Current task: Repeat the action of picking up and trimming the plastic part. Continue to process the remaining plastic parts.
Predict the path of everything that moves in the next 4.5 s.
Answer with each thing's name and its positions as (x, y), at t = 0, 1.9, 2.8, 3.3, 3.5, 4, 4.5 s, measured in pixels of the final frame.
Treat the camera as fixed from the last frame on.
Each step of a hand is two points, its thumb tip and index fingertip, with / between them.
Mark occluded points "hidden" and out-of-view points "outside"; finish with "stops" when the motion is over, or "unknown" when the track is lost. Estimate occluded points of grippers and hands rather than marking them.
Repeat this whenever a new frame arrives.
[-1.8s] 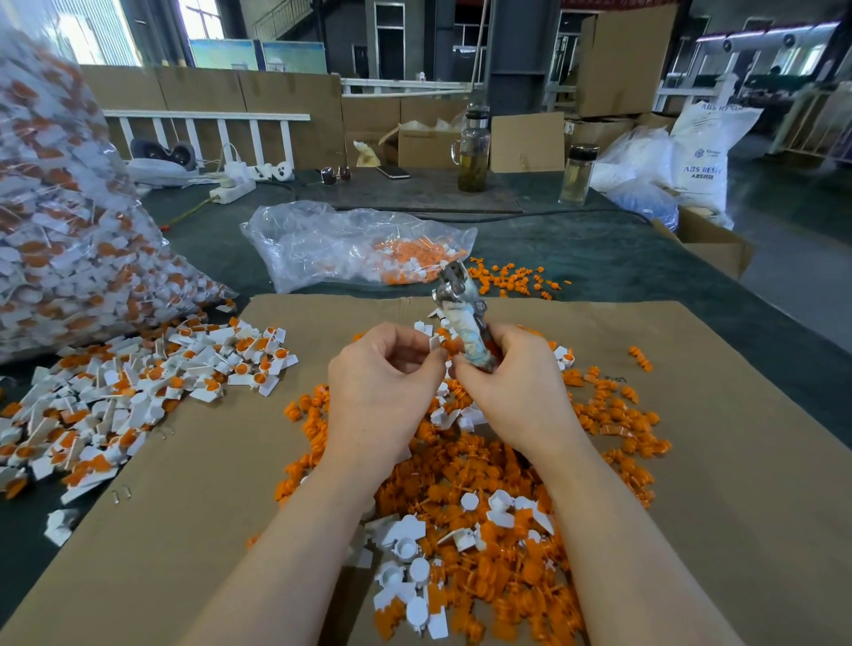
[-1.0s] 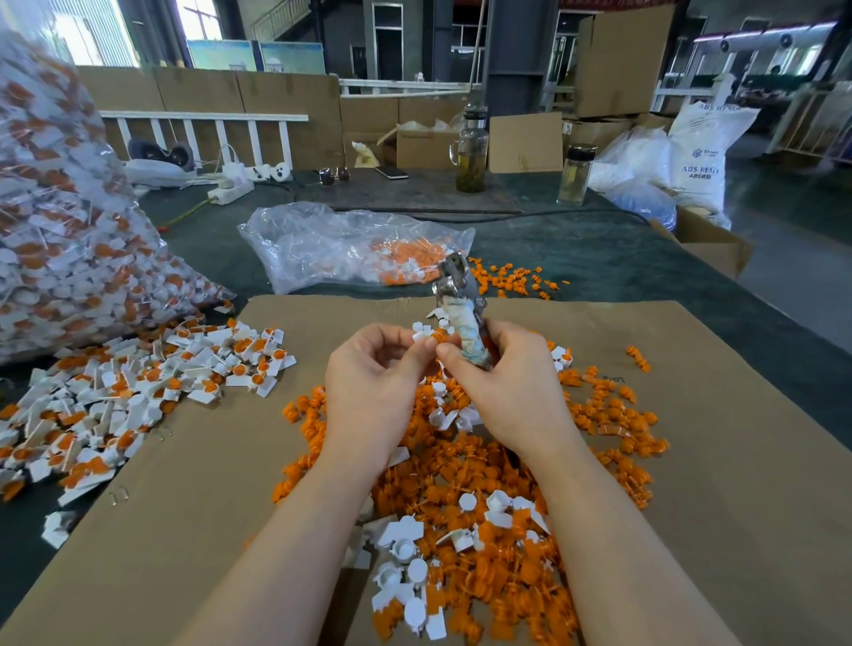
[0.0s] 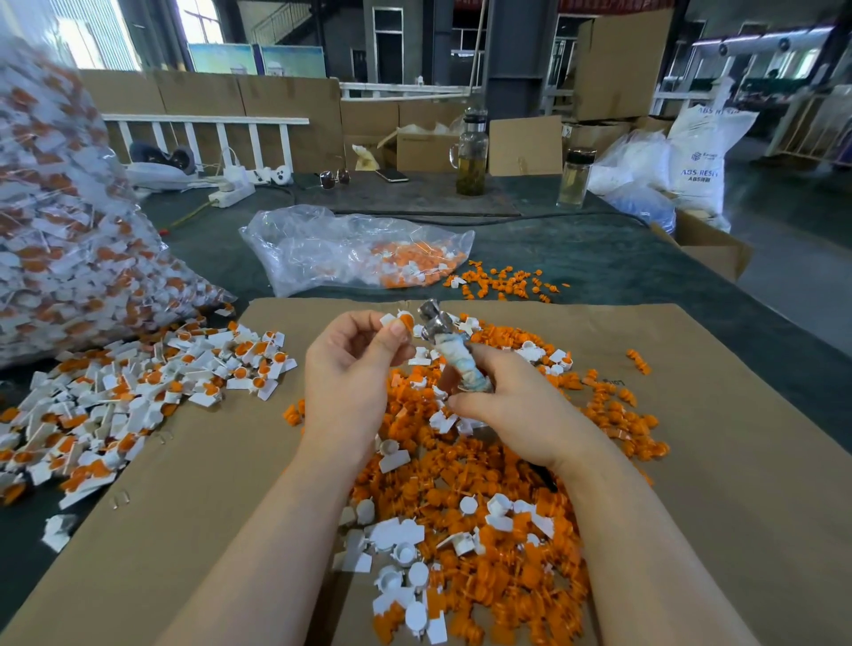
red-handled pliers wrapped in tape: (455, 350) (473, 353) (465, 335) (469, 360) (467, 354) (480, 323) (485, 315)
left hand: (398, 325)/(402, 326) (223, 319)/(237, 317) (407, 347)/(376, 338) (417, 394)/(407, 372) (425, 407)/(437, 366) (441, 419)/(430, 395) (477, 472)/(472, 441)
right hand: (440, 395)/(437, 372) (480, 381)/(486, 374) (492, 371)/(497, 357) (501, 397)/(508, 378) (486, 381)/(495, 372) (481, 362)/(488, 351) (474, 361)/(477, 357)

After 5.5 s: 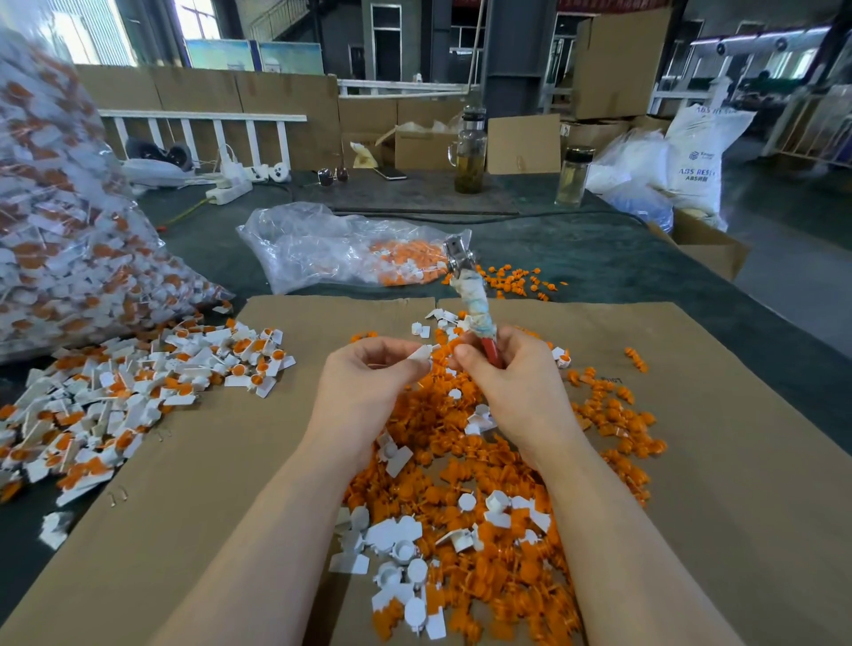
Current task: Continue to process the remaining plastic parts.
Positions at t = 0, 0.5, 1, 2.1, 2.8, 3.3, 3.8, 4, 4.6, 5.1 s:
red-handled pliers wrapped in tape: (474, 297) (468, 297) (470, 295) (455, 302) (455, 329) (445, 346) (438, 347) (436, 346) (498, 335) (449, 358)
small white plastic part: (423, 353) (431, 344) (440, 338) (433, 335) (403, 322) (393, 316) (388, 318) (363, 314) hidden hidden
left hand: (427, 359)/(424, 352) (439, 350)/(436, 353) (450, 348)/(447, 345) (436, 336)/(428, 345) (404, 325)/(403, 326) (395, 320)/(394, 320) (389, 325)/(389, 324) (364, 323)/(365, 319) (228, 333)/(234, 328) (395, 426)/(401, 419)
right hand: (453, 343)/(457, 342) (450, 338)/(457, 325) (456, 339)/(464, 321) (447, 346)/(443, 327) (450, 382)/(449, 358) (452, 400)/(446, 349) (457, 393)/(443, 395) (446, 387)/(447, 390) (508, 372)/(517, 386) (466, 383)/(466, 365)

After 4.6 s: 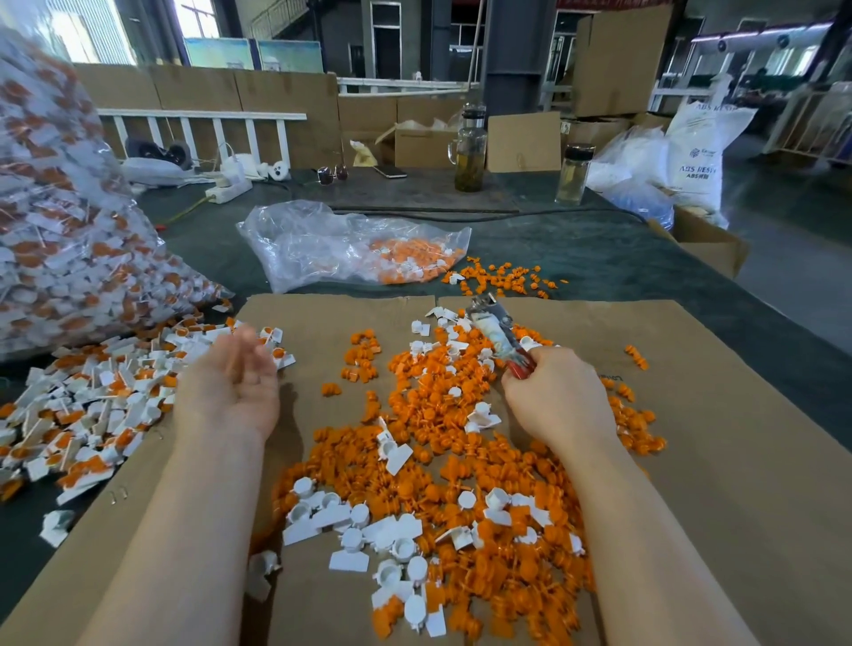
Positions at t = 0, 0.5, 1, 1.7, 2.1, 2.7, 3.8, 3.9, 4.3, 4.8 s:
red-handled pliers wrapped in tape: (498, 333) (449, 356) (458, 359) (457, 361) (469, 366) (476, 303) (468, 297) (463, 297) (455, 304) (457, 343)
small white plastic part: (385, 434) (386, 433) (398, 401) (405, 371) (407, 368) (416, 361) (436, 338) (437, 338) (428, 341) (406, 332)
left hand: (228, 331)/(234, 326) (395, 424)/(400, 417) (394, 402)/(394, 395) (409, 375)/(407, 366) (413, 373)/(408, 365) (422, 370)/(414, 365) (445, 349)/(436, 345) (444, 347)/(435, 345) (435, 341)/(428, 347) (410, 334)/(407, 335)
right hand: (508, 370)/(517, 384) (466, 381)/(467, 363) (470, 390)/(476, 373) (472, 392)/(485, 380) (489, 395)/(504, 386) (466, 344)/(465, 342) (449, 333)/(458, 324) (448, 335)/(456, 319) (446, 349)/(442, 329) (458, 403)/(453, 384)

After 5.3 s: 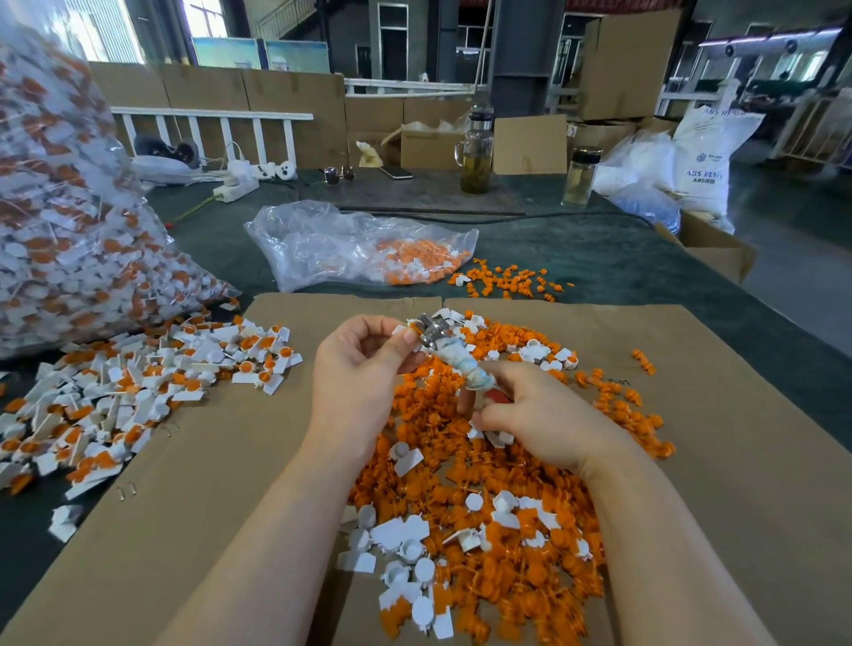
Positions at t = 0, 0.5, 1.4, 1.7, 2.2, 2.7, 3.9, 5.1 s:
red-handled pliers wrapped in tape: (457, 353) (445, 353) (419, 385) (444, 368) (439, 373) (421, 391) (477, 299) (471, 308)
small white plastic part: (406, 458) (406, 458) (406, 458) (406, 459) (387, 381) (372, 362) (435, 347) (435, 337)
left hand: (408, 332)/(409, 332) (397, 332)/(401, 331) (349, 350)/(339, 344) (410, 463)/(408, 428) (393, 387)/(392, 369) (376, 365)/(374, 363) (445, 355)/(440, 357) (435, 340)/(429, 345)
right hand: (473, 415)/(456, 394) (469, 401)/(454, 410) (424, 426)/(440, 406) (443, 396)/(460, 386) (443, 401)/(456, 395) (444, 413)/(454, 403) (455, 339)/(466, 329) (455, 358)/(452, 344)

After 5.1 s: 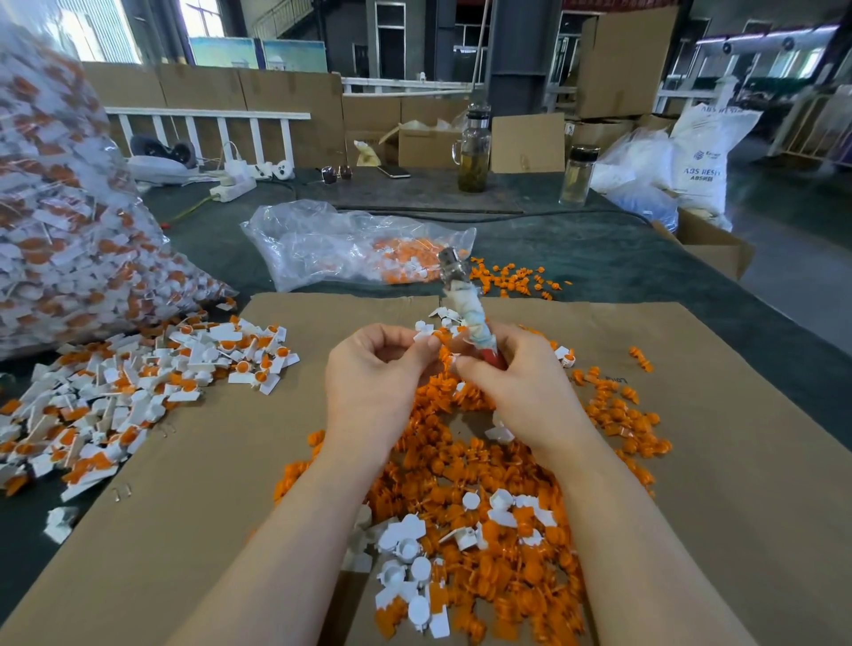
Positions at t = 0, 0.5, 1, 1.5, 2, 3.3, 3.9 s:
red-handled pliers wrapped in tape: (467, 306) (455, 346) (443, 350) (456, 340) (496, 317) (563, 307) (582, 307)
small white plastic part: (431, 336) (400, 320) (395, 320) (283, 327) hidden hidden hidden
handful of white plastic parts: hidden (442, 325) (442, 325) (442, 325) (442, 325) (463, 337) (449, 391)
left hand: (431, 339)/(426, 344) (402, 322)/(404, 324) (395, 323)/(398, 324) (288, 328)/(294, 325) (211, 345)/(217, 336) (506, 327)/(492, 328) (455, 383)/(455, 379)
right hand: (452, 357)/(448, 343) (450, 406)/(444, 376) (461, 403)/(447, 409) (458, 380)/(456, 375) (497, 360)/(498, 363) (551, 345)/(552, 353) (571, 354)/(573, 362)

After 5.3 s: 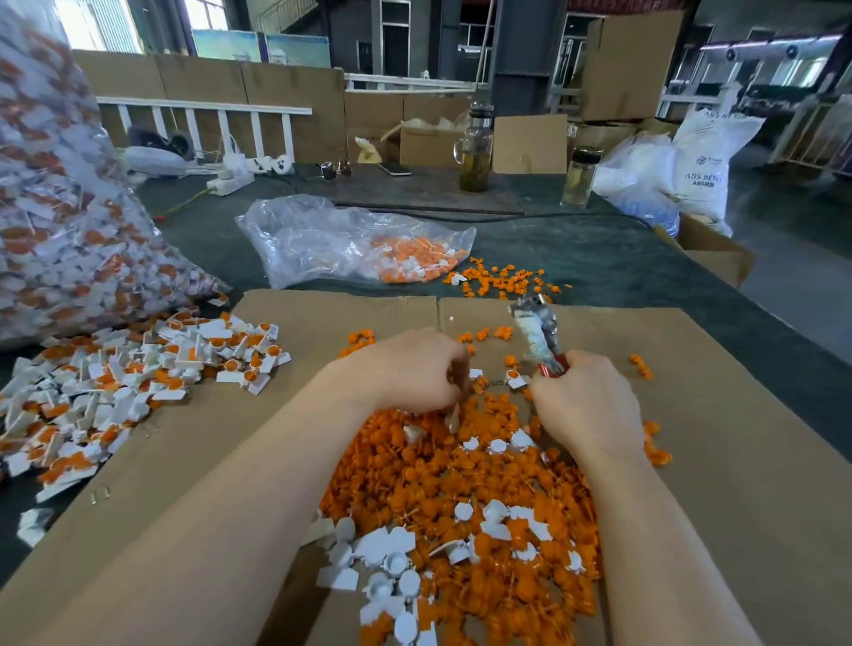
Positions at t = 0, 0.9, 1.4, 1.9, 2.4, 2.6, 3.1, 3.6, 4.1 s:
red-handled pliers wrapped in tape: (538, 334) (475, 361) (488, 316) (499, 299) (491, 293) (491, 292) (480, 298) (462, 305) (470, 336)
small white plastic part: hidden hidden (430, 352) (430, 341) (433, 333) (437, 335) (445, 340) (433, 340) (409, 319)
small orange plastic cap: hidden hidden hidden (462, 341) (457, 336) (456, 335) (459, 340) (445, 342) (418, 318)
left hand: (465, 389)/(466, 387) (473, 416)/(437, 399) (437, 355)/(428, 357) (435, 347)/(424, 351) (438, 340)/(432, 340) (442, 343)/(437, 340) (452, 345)/(452, 342) (443, 336)/(435, 345) (413, 325)/(409, 322)
right hand: (540, 379)/(543, 386) (489, 396)/(498, 391) (460, 358)/(465, 354) (459, 341)/(469, 331) (458, 340)/(467, 326) (459, 337)/(470, 323) (456, 346)/(468, 332) (458, 360)/(449, 330) (461, 397)/(452, 370)

